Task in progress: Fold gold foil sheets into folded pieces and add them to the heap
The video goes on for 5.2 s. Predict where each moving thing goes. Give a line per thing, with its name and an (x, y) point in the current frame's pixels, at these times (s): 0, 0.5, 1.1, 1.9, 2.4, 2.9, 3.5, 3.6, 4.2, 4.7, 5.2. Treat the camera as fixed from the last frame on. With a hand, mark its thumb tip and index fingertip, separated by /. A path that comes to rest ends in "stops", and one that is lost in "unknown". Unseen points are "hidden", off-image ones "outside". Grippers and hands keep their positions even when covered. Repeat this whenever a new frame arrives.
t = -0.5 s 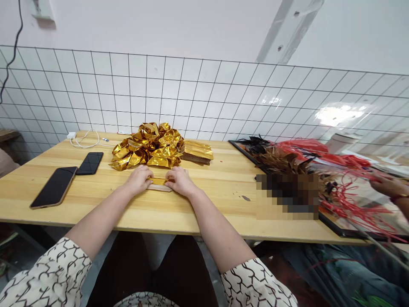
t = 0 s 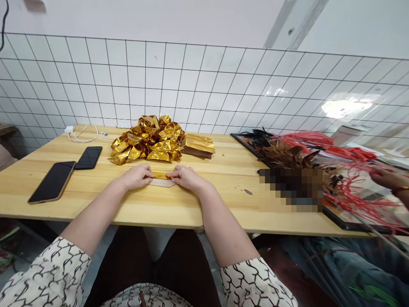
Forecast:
gold foil sheet: (162, 178) (160, 178) (153, 178) (153, 180) (154, 178) (160, 175) (159, 175) (159, 175) (162, 173) (156, 174) (156, 173)
left hand: (151, 180)/(156, 180) (150, 185)/(151, 181) (151, 178)/(155, 176) (151, 180)/(153, 172) (152, 169)/(155, 167) (146, 176)/(149, 178) (146, 178)/(144, 179) (145, 177)/(143, 179) (147, 175)/(150, 177) (152, 176)/(151, 178) (148, 177)/(143, 177)
right hand: (171, 179)/(163, 177) (172, 182)/(169, 181) (143, 198)/(149, 193) (160, 179)/(158, 178) (158, 178)/(161, 179) (168, 173)/(170, 174) (171, 173)/(175, 171) (172, 173)/(175, 171) (173, 174)/(174, 171) (157, 175)/(157, 176) (164, 177)/(164, 178)

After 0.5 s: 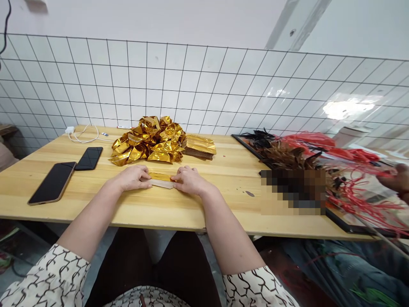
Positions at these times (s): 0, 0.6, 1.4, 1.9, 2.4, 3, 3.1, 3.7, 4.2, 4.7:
gold foil sheet: (161, 179) (154, 179) (153, 181) (154, 179) (160, 176) (160, 176) (160, 176) (163, 174) (156, 176) (157, 175)
left hand: (150, 186)/(151, 183) (152, 179)/(156, 177) (151, 182)/(154, 173) (152, 170)/(156, 168) (147, 177)/(149, 179) (146, 179)/(144, 180) (145, 178)/(144, 180) (148, 176)/(150, 179) (153, 177)/(151, 179) (148, 178)/(143, 178)
right hand: (173, 184)/(170, 182) (143, 199)/(149, 194) (161, 181)/(158, 180) (159, 179)/(161, 181) (169, 175)/(171, 175) (172, 175)/(175, 172) (172, 175)/(175, 172) (174, 175)/(175, 172) (157, 177)/(157, 177) (164, 178)/(165, 179)

